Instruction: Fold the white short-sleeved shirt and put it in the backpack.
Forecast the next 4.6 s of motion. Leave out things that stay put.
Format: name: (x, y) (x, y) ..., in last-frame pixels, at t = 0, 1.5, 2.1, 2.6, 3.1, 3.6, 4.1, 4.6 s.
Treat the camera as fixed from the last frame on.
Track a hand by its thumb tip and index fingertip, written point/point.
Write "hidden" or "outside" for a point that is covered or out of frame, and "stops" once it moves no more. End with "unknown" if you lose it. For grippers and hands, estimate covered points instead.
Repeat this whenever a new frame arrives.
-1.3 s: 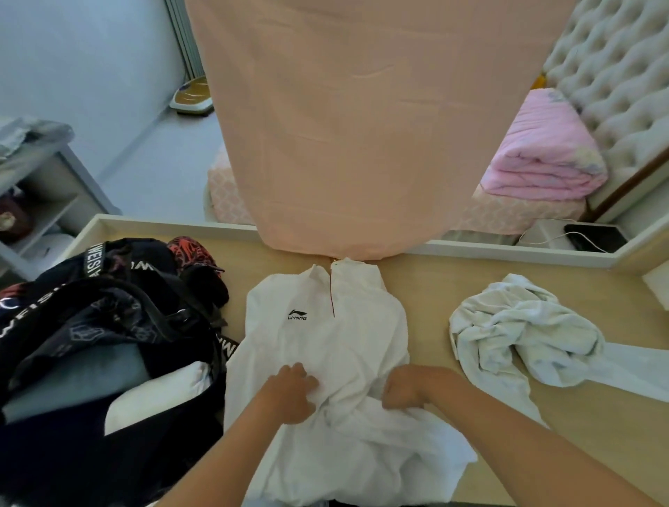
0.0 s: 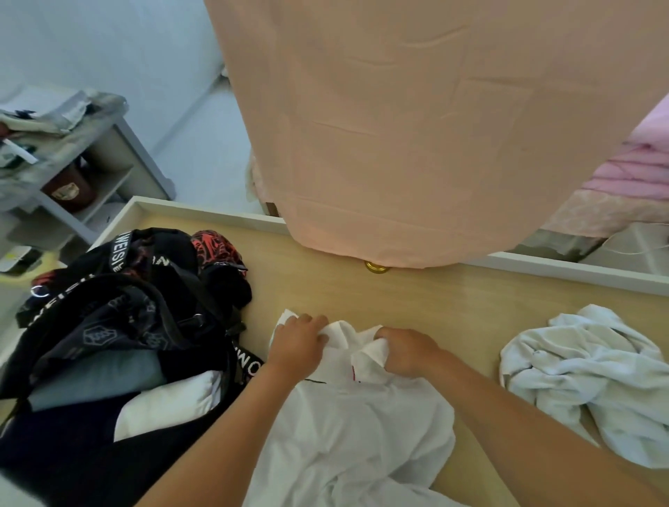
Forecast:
white short-sleeved polo shirt: (355, 434) outside outside hidden outside (366, 385) (357, 387) (377, 402)
left hand: (323, 331)/(323, 324) (268, 310)/(305, 324) unknown
right hand: (380, 361)/(371, 338) (534, 313)/(549, 352) unknown

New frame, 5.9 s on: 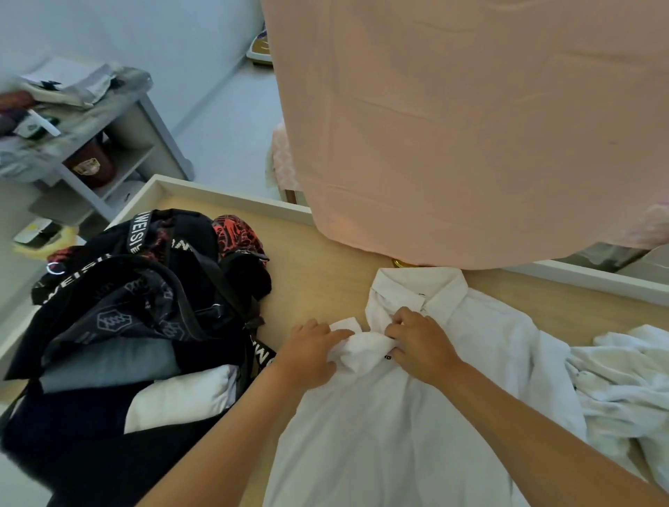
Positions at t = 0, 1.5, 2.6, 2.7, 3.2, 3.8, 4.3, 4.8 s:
white short-sleeved polo shirt: (418, 418) (393, 416) (402, 438) (405, 412) (390, 396) (386, 388) (384, 387) (409, 406)
left hand: (330, 359)/(348, 335) (332, 429)/(335, 384) (329, 387)/(344, 377) (335, 362)/(350, 332) (360, 418)/(349, 377) (394, 410)/(379, 388) (404, 433)/(417, 375) (372, 338)/(383, 335)
right hand: (393, 345)/(387, 338) (451, 450)/(456, 411) (514, 446)/(511, 423) (516, 404)/(534, 372) (463, 449)/(451, 413) (561, 452)/(560, 420) (514, 440)/(515, 408) (500, 392)/(495, 388)

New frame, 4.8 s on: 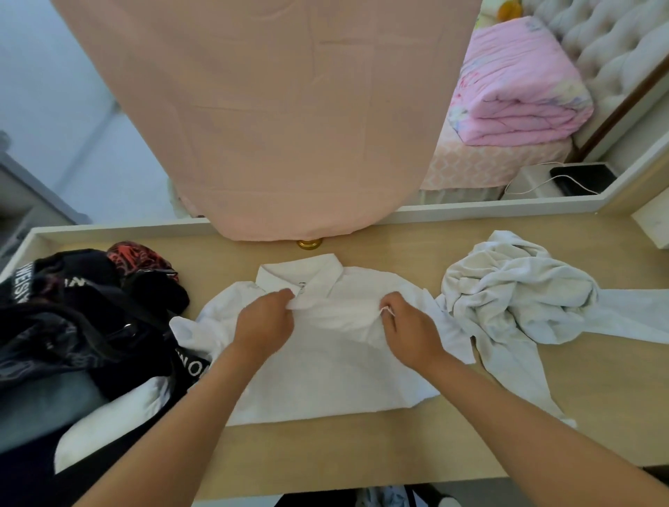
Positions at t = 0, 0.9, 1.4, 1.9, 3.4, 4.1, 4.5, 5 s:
white short-sleeved polo shirt: (324, 347) (315, 341) (336, 350) (347, 365) (334, 363) (336, 353) (320, 368) (321, 366)
left hand: (280, 304)/(291, 300) (313, 384)/(309, 361) (287, 427)/(272, 401) (229, 413)/(233, 412) (276, 318)/(277, 290) (288, 334)/(288, 313) (324, 342)/(323, 319) (384, 366)/(389, 333)
right hand: (388, 309)/(385, 308) (420, 319)/(417, 320) (374, 407)/(367, 372) (356, 421)/(339, 386) (370, 273)/(362, 257) (371, 311)/(365, 284) (375, 368)/(376, 348) (445, 346)/(462, 329)

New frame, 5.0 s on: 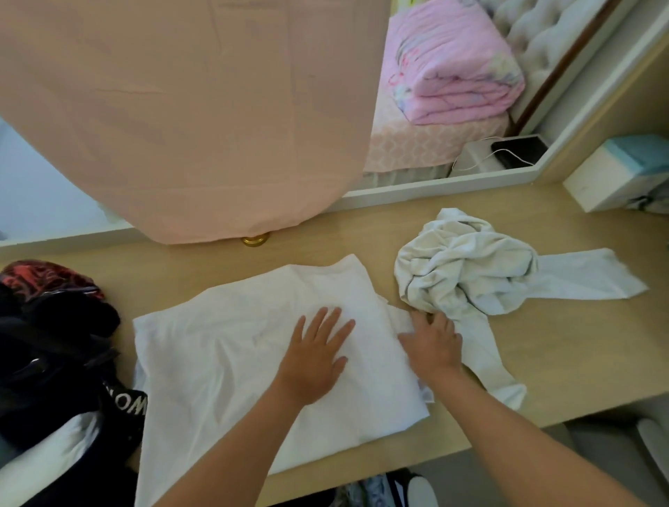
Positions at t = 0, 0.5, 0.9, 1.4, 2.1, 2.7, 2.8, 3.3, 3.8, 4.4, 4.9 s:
white short-sleeved polo shirt: (277, 371) (279, 372) (275, 377) (264, 375) (266, 379) (242, 378) (241, 379) (243, 371) (273, 328) (300, 383) (304, 391)
left hand: (342, 362)/(346, 326) (383, 329)/(397, 288) (292, 343)/(309, 348) (329, 340)/(340, 327) (306, 296)/(310, 300) (266, 376)/(264, 346) (261, 369)/(262, 350) (287, 298)/(291, 271) (294, 383)/(288, 372) (242, 428)/(251, 418) (220, 362)/(219, 356)
right hand: (402, 332)/(418, 313) (409, 312)/(417, 323) (369, 347)/(365, 349) (362, 392)/(362, 386) (350, 368)/(358, 355) (291, 407)/(283, 361) (290, 409)/(284, 361) (293, 403)/(285, 356) (300, 379)/(318, 354) (316, 385)/(324, 371) (291, 320)/(282, 318)

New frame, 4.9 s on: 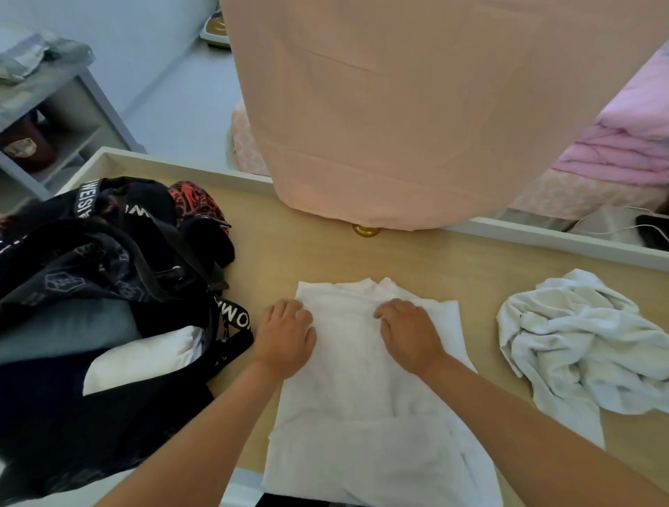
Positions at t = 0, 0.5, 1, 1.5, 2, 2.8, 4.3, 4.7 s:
white short-sleeved polo shirt: (376, 392) (382, 379) (386, 360) (366, 371) (365, 359) (367, 360) (375, 389) (372, 413)
left hand: (310, 330)/(306, 323) (360, 277)/(357, 263) (364, 307)/(365, 284) (341, 312)/(336, 300) (351, 256)/(357, 256) (326, 273)/(348, 257) (300, 346)/(313, 345) (325, 397)/(323, 396)
right hand: (385, 320)/(376, 313) (407, 268)/(405, 272) (406, 299)/(400, 292) (368, 293)/(372, 299) (380, 267)/(387, 273) (384, 277)/(376, 262) (436, 358)/(419, 350) (405, 421)/(401, 403)

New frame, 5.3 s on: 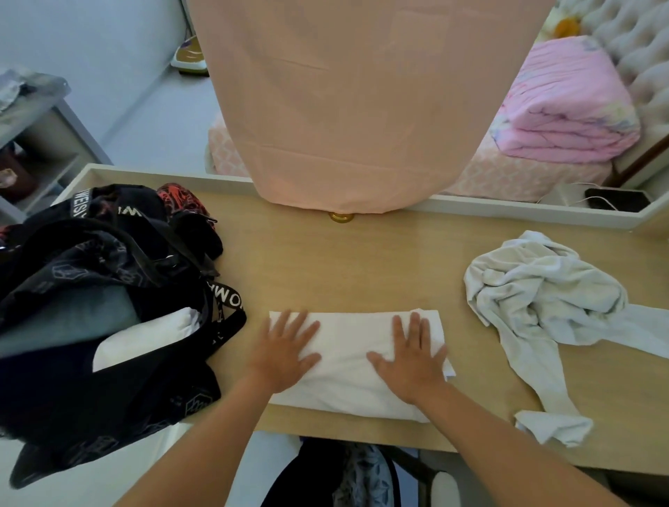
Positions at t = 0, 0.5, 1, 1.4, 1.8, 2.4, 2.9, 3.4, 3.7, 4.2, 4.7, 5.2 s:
white short-sleeved polo shirt: (353, 363) (343, 331) (343, 338) (339, 351) (332, 351) (327, 324) (333, 319) (344, 327) (336, 316) (337, 320) (342, 333) (356, 336)
left hand: (322, 352)/(317, 318) (300, 358)/(284, 345) (325, 415)/(330, 376) (303, 461)/(323, 414) (309, 373)/(305, 390) (347, 383)/(341, 334) (325, 376)/(331, 341) (317, 318)/(317, 297) (334, 319)/(331, 294) (302, 284)/(312, 288) (324, 320)/(324, 296) (356, 366)/(344, 346)
right hand: (371, 351)/(397, 316) (360, 327)/(356, 297) (345, 394)/(335, 371) (363, 445)/(341, 393) (372, 389)/(359, 389) (363, 336)/(357, 316) (358, 366)/(347, 334) (372, 309)/(373, 297) (363, 297)/(366, 282) (358, 339)/(357, 322) (369, 352)/(363, 312) (360, 362)/(365, 346)

